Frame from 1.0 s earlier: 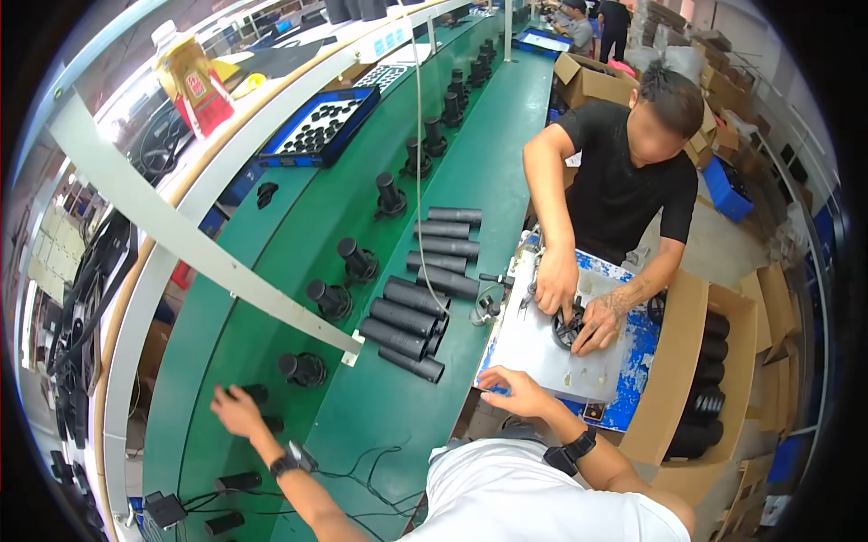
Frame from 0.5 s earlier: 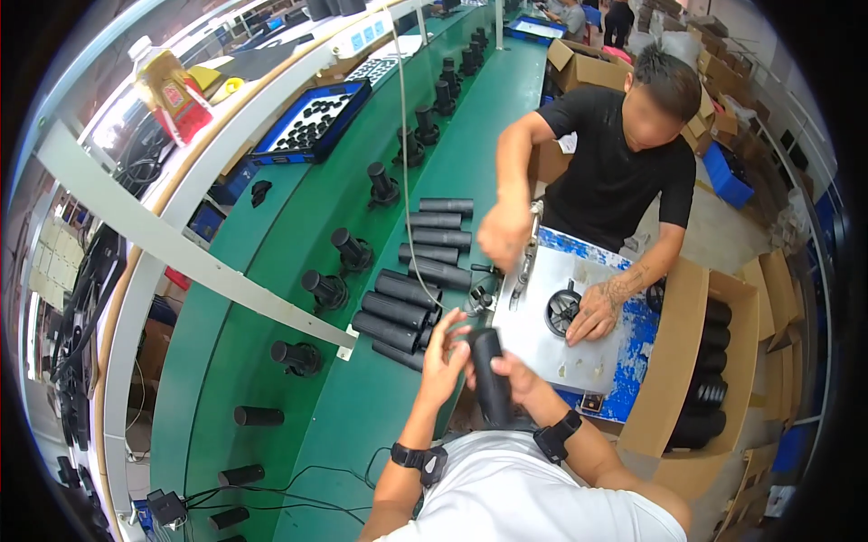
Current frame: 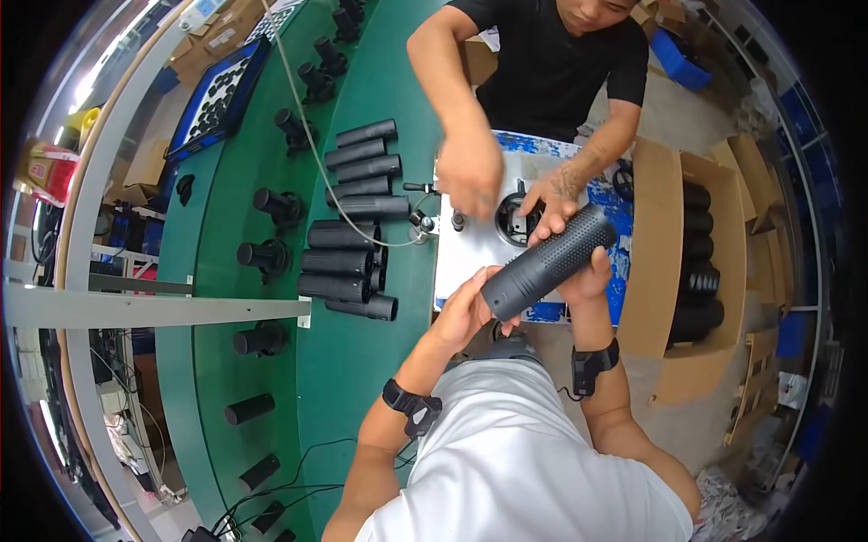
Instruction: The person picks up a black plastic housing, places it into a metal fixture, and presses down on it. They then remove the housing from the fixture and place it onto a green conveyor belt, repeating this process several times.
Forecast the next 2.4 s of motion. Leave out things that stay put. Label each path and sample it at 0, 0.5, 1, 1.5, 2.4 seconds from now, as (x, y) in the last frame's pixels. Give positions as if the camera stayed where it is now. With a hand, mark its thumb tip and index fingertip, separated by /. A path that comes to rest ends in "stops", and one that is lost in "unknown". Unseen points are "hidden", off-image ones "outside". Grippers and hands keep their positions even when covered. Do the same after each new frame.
black cylindrical plastic housing: (547, 264) (566, 286) (548, 206) (533, 210) (530, 207)
left hand: (474, 264)/(516, 275) (517, 291)/(536, 301) (501, 284)/(509, 278) (457, 248)/(467, 242) (427, 182)/(416, 181)
right hand: (604, 256)/(569, 210) (619, 312)/(607, 259) (549, 204)/(562, 178) (524, 213)/(541, 186) (517, 214)/(537, 185)

